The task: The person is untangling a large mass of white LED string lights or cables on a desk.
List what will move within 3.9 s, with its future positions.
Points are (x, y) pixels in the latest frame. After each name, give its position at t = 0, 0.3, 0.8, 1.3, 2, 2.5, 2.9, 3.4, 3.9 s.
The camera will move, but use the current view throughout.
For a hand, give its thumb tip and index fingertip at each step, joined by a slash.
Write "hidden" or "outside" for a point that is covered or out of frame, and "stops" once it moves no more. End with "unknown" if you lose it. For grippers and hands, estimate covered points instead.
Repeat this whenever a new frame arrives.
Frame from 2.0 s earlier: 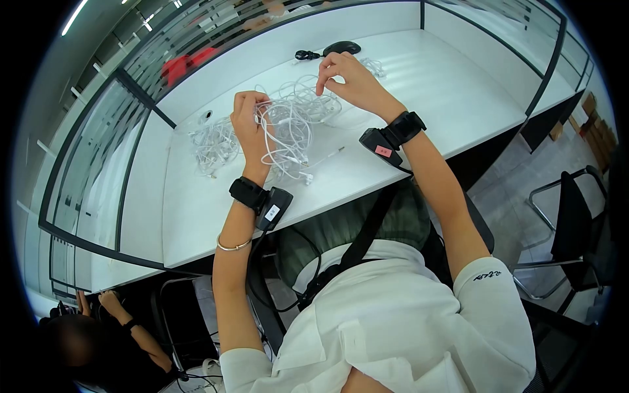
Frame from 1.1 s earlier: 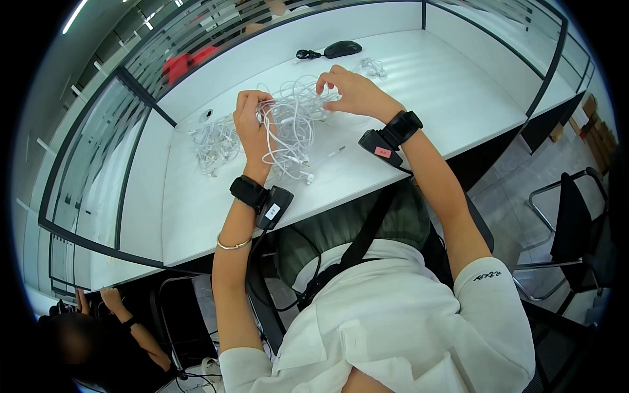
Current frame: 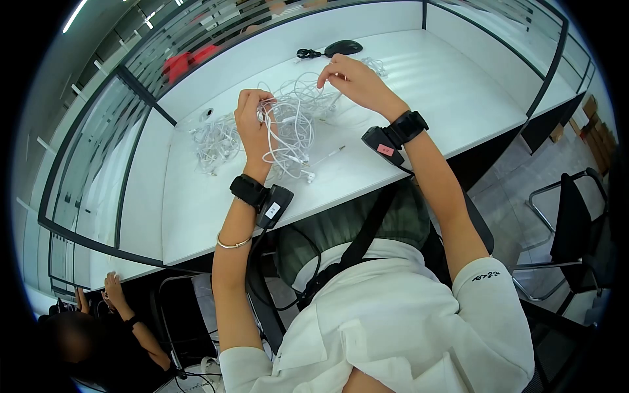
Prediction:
right hand: (332, 78)/(325, 86) (320, 96)/(323, 92) (331, 81)/(327, 77) (332, 68)/(335, 69) (331, 87)/(327, 82) (322, 95)/(334, 98) (319, 101)/(337, 107) (326, 118)/(331, 111) (319, 112)/(326, 107)

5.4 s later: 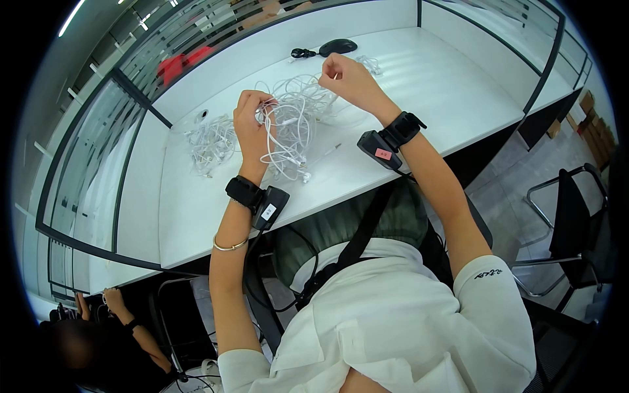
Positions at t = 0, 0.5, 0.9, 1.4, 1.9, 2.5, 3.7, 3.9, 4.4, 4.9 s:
right hand: (319, 79)/(326, 76) (320, 81)/(323, 82) (316, 88)/(320, 90) (311, 97)/(323, 97) (314, 95)/(318, 104) (313, 83)/(309, 93) (313, 84)/(338, 107) (314, 74)/(321, 96) (322, 65)/(321, 82) (370, 34)/(364, 22)

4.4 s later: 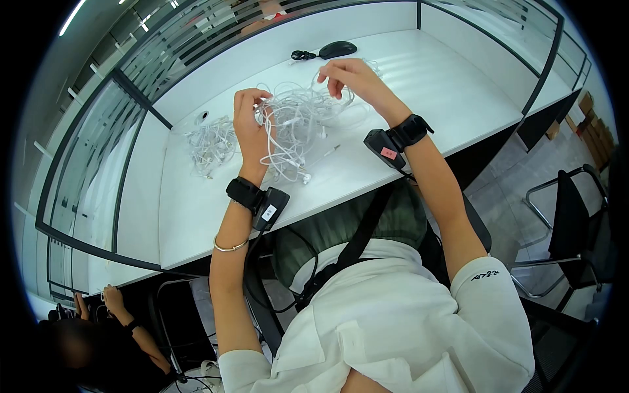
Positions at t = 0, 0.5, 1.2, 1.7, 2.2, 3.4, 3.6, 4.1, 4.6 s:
large tangle of white cables: (294, 121) (297, 112) (268, 114) (247, 97) (268, 103) (299, 85) (298, 85) (284, 106) (290, 101)
left hand: (269, 106)/(268, 97) (278, 105)/(269, 92) (230, 102)/(229, 99) (194, 96)/(202, 95) (224, 73)/(243, 72) (267, 87)/(264, 86) (248, 86)/(245, 88) (229, 88)/(225, 88) (264, 104)/(257, 85)
right hand: (322, 68)/(321, 84) (369, 37)/(364, 25) (390, 33)/(407, 13) outside (355, 2)/outside (303, 44)/(294, 37) (315, 39)/(315, 28) (294, 81)/(271, 73) (298, 79)/(291, 75)

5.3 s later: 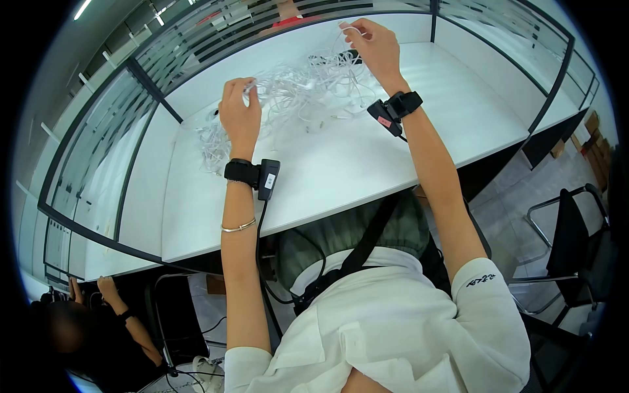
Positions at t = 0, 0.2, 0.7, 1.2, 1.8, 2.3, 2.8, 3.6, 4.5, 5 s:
large tangle of white cables: (300, 92) (290, 87) (296, 103) (307, 109) (316, 102) (302, 103) (292, 102) (297, 105) (286, 103) (276, 104)
left hand: (254, 89)/(253, 82) (237, 92)/(240, 77) (243, 111)/(249, 91) (274, 94)/(277, 86) (280, 105)/(283, 92) (257, 97)/(262, 94) (248, 99)/(255, 96) (270, 98)/(273, 79) (255, 83)/(250, 99) (235, 85)/(238, 93)
right hand: (341, 29)/(346, 32) (348, 22)/(358, 30) (335, 70)/(338, 75) (332, 65)/(321, 65) (343, 73)/(326, 65) (322, 81)/(305, 71) (298, 144)/(299, 140) (290, 89)/(297, 88) (279, 114)/(290, 110) (283, 94)/(299, 102)

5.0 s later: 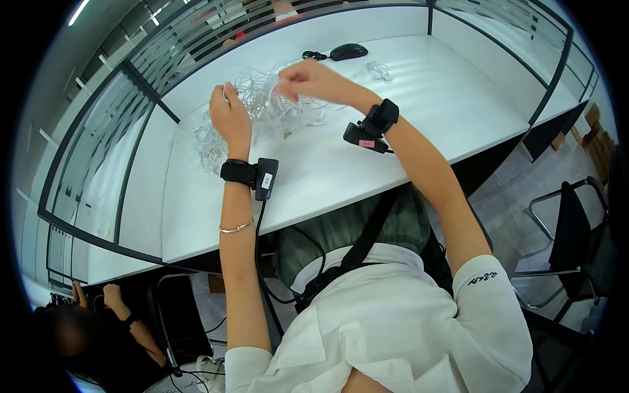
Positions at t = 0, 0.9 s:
large tangle of white cables: (270, 101) (299, 102)
left hand: (228, 83)/(232, 91) (262, 88)/(267, 73)
right hand: (276, 91)/(293, 98) (342, 17)/(334, 35)

